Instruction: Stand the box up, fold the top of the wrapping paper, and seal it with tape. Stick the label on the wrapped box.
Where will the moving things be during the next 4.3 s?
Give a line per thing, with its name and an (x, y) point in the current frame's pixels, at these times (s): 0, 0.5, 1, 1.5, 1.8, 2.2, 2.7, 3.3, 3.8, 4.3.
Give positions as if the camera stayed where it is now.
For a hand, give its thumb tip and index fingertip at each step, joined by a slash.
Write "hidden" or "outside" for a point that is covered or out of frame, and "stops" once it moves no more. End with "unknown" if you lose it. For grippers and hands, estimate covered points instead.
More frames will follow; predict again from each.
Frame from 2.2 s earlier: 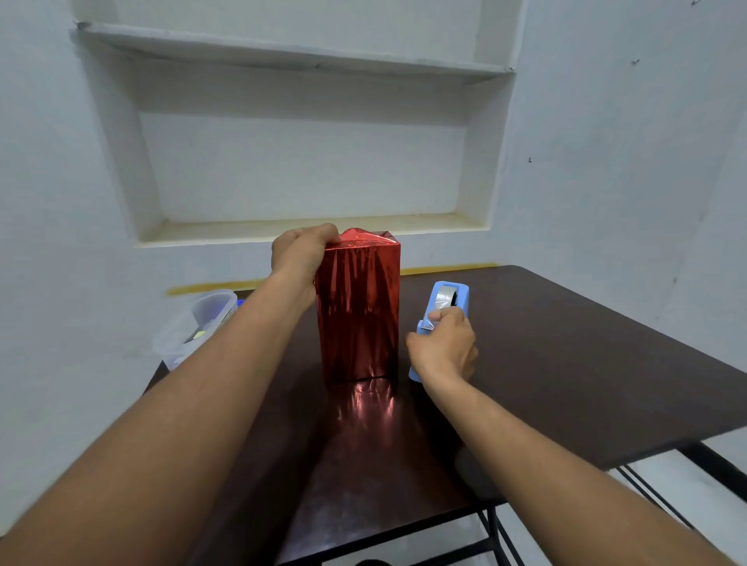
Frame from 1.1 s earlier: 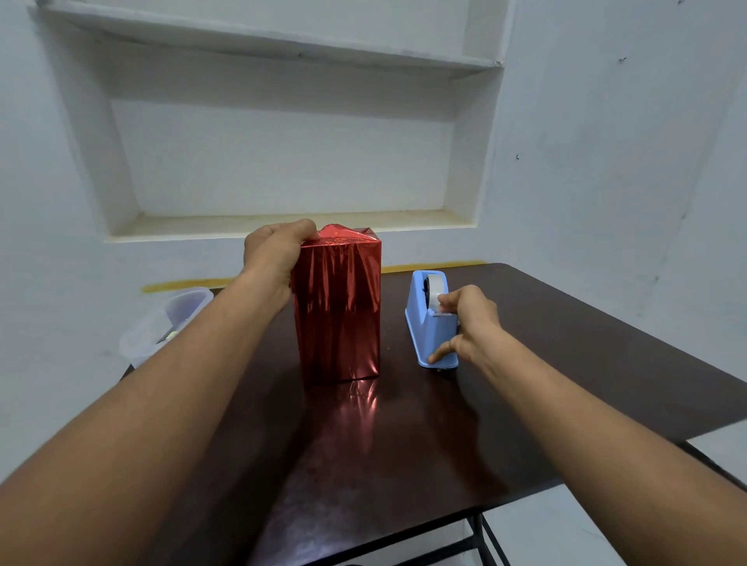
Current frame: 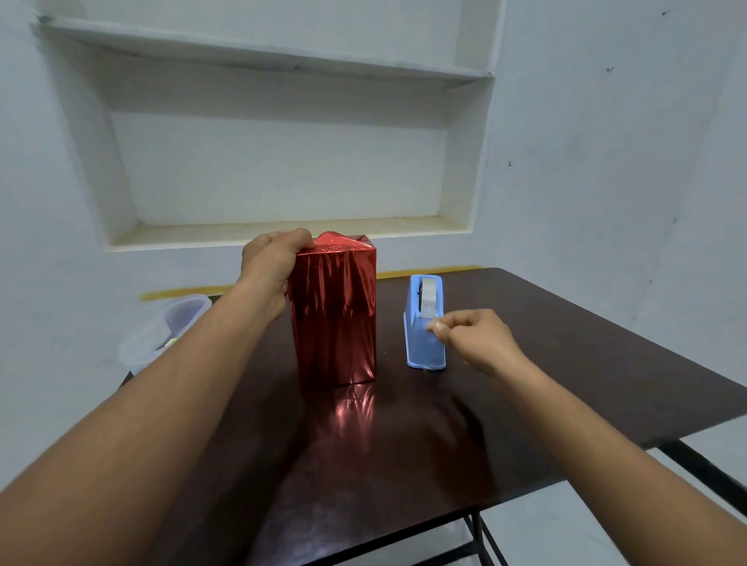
red foil-wrapped box: (334, 313) (334, 312) (335, 313) (336, 314) (336, 314) (335, 312) (336, 314) (335, 319) (333, 310) (324, 359)
piece of clear tape: (430, 321) (383, 221) (332, 214) (324, 229) (323, 240) (331, 242) hidden hidden hidden hidden
left hand: (314, 243)/(305, 236) (313, 242)/(304, 235) (314, 242)/(302, 237) (314, 242)/(301, 237) (314, 243)/(301, 236) (312, 247)/(306, 239) (297, 236)/(302, 236) (318, 235)/(313, 243) (314, 299)/(293, 259) (286, 325)/(301, 329)
right hand: (433, 322)/(431, 328) (377, 227)/(375, 212) (330, 209)/(329, 211) (327, 223)/(322, 230) (325, 235)/(323, 236) (340, 239)/(328, 237) (347, 240)/(329, 231) (330, 239)/(322, 226) (349, 286)/(359, 260) (345, 317)/(334, 312)

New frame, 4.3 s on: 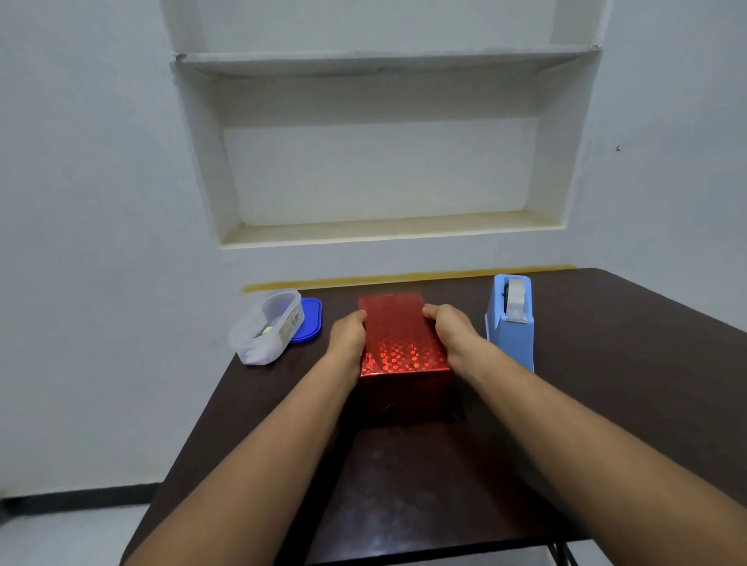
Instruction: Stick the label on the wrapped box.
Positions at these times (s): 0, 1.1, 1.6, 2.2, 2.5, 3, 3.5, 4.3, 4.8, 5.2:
white floral gift label: hidden hidden (275, 329) (266, 311) (265, 318) (283, 311) (293, 316) (282, 320) (282, 316) (274, 319)
left hand: (366, 320)/(380, 325) (259, 330)/(272, 313) (266, 330)/(273, 322) (255, 282)/(265, 283) (256, 294)/(267, 295) (254, 292)/(281, 288) (287, 305)/(293, 308) (277, 321)/(284, 309) (277, 315)/(284, 305) (263, 319)/(264, 313)
right hand: (424, 315)/(413, 310) (288, 336)/(283, 326) (298, 335)/(294, 326) (283, 321)/(292, 297) (292, 321)/(297, 303) (291, 294)/(279, 295) (297, 314)/(288, 299) (281, 313)/(266, 300) (272, 309)/(265, 299) (309, 310)/(292, 321)

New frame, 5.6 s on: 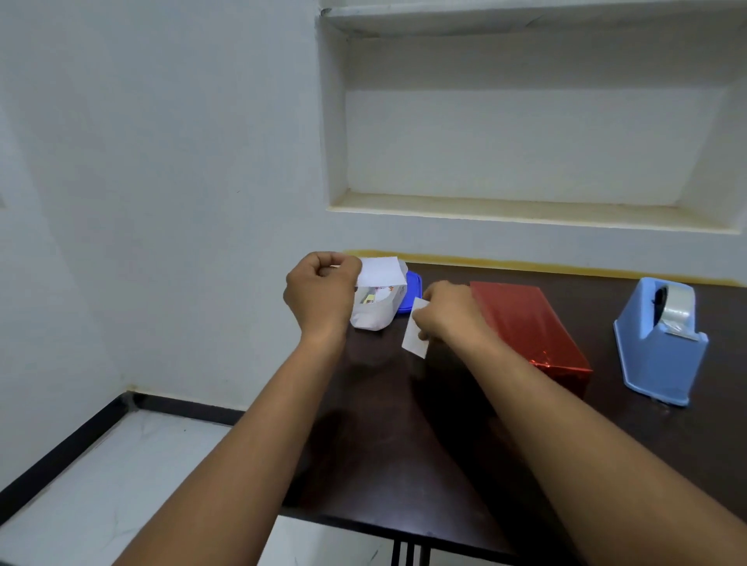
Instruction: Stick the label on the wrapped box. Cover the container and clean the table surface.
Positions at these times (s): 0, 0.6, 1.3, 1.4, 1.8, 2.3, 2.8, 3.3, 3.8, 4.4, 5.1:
translucent plastic container: (378, 301) (378, 301) (378, 301) (378, 301) (378, 301) (378, 301) (378, 301) (378, 301) (378, 301) (369, 287) (374, 263)
blue oval lid: (411, 292) (411, 292) (411, 292) (411, 292) (411, 292) (411, 292) (411, 292) (411, 292) (411, 292) (403, 291) (398, 240)
white floral gift label: (378, 272) (497, 241) (521, 270) (524, 278) (516, 292) (513, 297) (508, 295) stops
white label backing paper: (417, 329) (423, 348) stops
left hand: (348, 265)/(350, 263) (455, 238)/(470, 237) (502, 271)/(489, 275) (501, 279)/(486, 283) (497, 288)/(479, 291) (487, 297)/(476, 291) (470, 273)/(468, 289) (466, 295)/(469, 298) (361, 257)/(358, 251) (353, 267)/(349, 279) (363, 247)/(364, 254)
right hand: (431, 324)/(423, 311) (498, 244)/(482, 248) (532, 277)/(542, 282) (533, 282)/(542, 286) (528, 291)/(538, 296) (540, 292)/(542, 293) (537, 288)/(547, 297) (541, 288)/(531, 281) (423, 268)/(426, 265) (397, 292)/(415, 288) (392, 249)/(390, 236)

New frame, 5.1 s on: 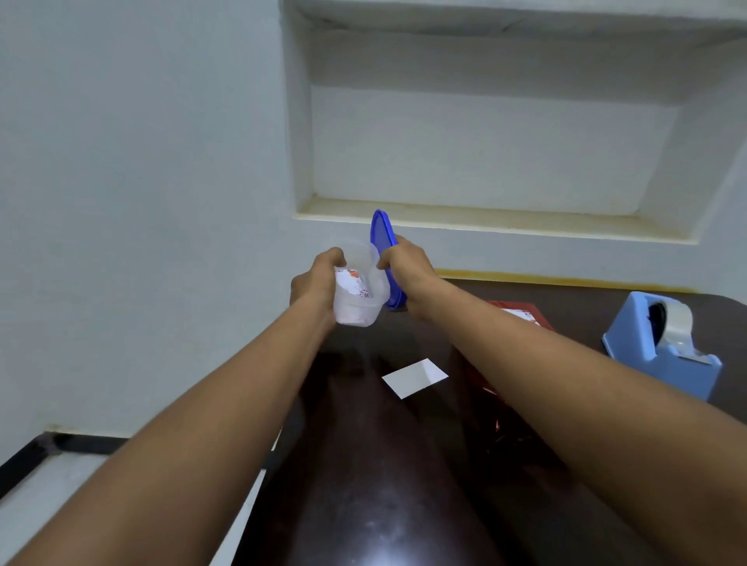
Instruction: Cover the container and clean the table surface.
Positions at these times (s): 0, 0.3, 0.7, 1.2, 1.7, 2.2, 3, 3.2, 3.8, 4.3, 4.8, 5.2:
translucent plastic container: (358, 284) (391, 254) (422, 232) (448, 225) (472, 223) (457, 272) (467, 285) (453, 288) (419, 297) (377, 307) stops
blue oval lid: (386, 257) (412, 214) (453, 216) (490, 215) (498, 210) (509, 228) (507, 220) (522, 203) (426, 240) (378, 277) (389, 282) (389, 282)
left hand: (345, 264)/(344, 272) (370, 210)/(371, 238) (414, 188)/(394, 216) (446, 176)/(415, 199) (478, 170)/(437, 191) (518, 173)/(481, 213) (490, 126)/(466, 200) (494, 138)/(487, 213) (399, 211)/(395, 250) (355, 278)/(352, 284) (381, 248)/(383, 259) (596, 256)/(594, 264)
right hand: (378, 265)/(374, 251) (398, 209)/(405, 207) (436, 204)/(441, 193) (466, 188)/(460, 167) (475, 193)/(478, 171) (547, 158)/(496, 199) (558, 170)/(513, 240) (567, 157)/(525, 226) (457, 215)/(433, 254) (399, 285)/(393, 290) (426, 257)/(423, 254) (635, 278)/(649, 251)

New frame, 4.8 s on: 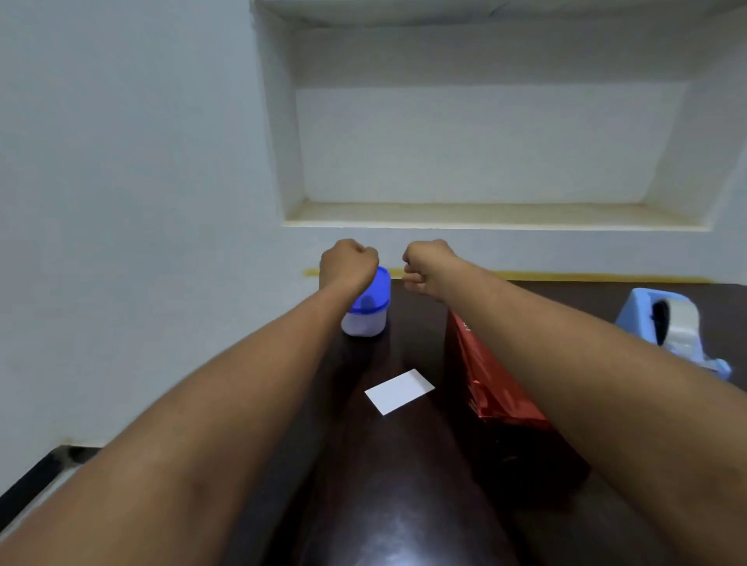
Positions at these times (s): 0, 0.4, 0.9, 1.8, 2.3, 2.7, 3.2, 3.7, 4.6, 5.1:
red foil-wrapped box: (502, 397) (502, 397) (502, 397) (502, 397) (502, 397) (502, 397) (516, 377) (582, 322) (575, 331) (575, 331)
light blue tape dispenser: (668, 333) (668, 333) (671, 356) outside outside stops
white label backing paper: (399, 392) (399, 392) (399, 392) (399, 392) (399, 392) (399, 392) (399, 392) (399, 392) (414, 385) (596, 287)
left hand: (363, 254)/(367, 265) (586, 253)/(586, 262) (695, 280)/(657, 318) outside outside (693, 292)/(704, 291) (492, 360)/(501, 365) (549, 308)/(565, 307) (389, 381)/(380, 371) (581, 299)/(581, 285)
right hand: (410, 261)/(408, 258) (624, 279)/(638, 249) (658, 393)/(708, 387) outside outside outside/(733, 325) (550, 368)/(546, 356) (605, 317)/(591, 309) (542, 367)/(509, 356) (578, 304)/(580, 285)

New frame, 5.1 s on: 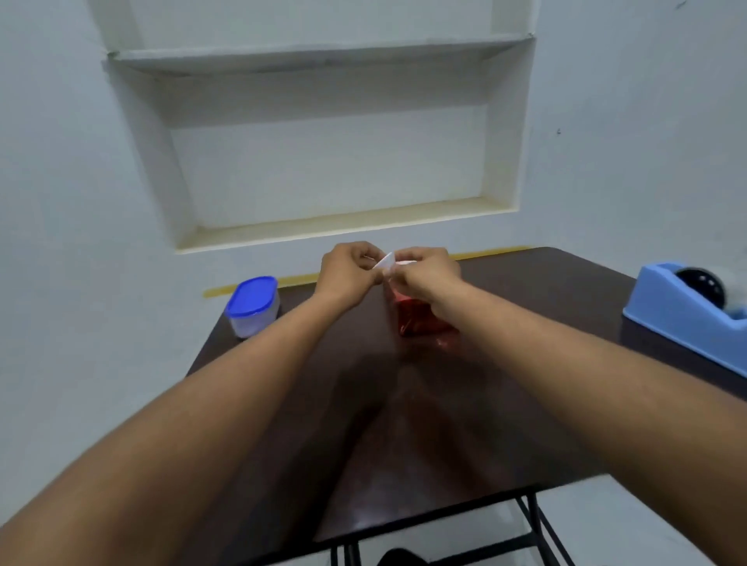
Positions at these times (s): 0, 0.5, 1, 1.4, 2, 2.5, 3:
white label backing paper: (385, 263) (481, 190) (518, 86) (617, 6) outside (732, 195) hidden
left hand: (387, 274)/(384, 263) (477, 199)/(474, 191) (515, 93)/(511, 90) (600, 23)/(605, 10) outside (722, 197)/(691, 184) (630, 309)/(618, 311)
right hand: (386, 277)/(385, 263) (485, 203)/(480, 198) (513, 100)/(520, 93) (625, 19)/(622, 12) outside (725, 196)/(721, 195) (659, 301)/(654, 299)

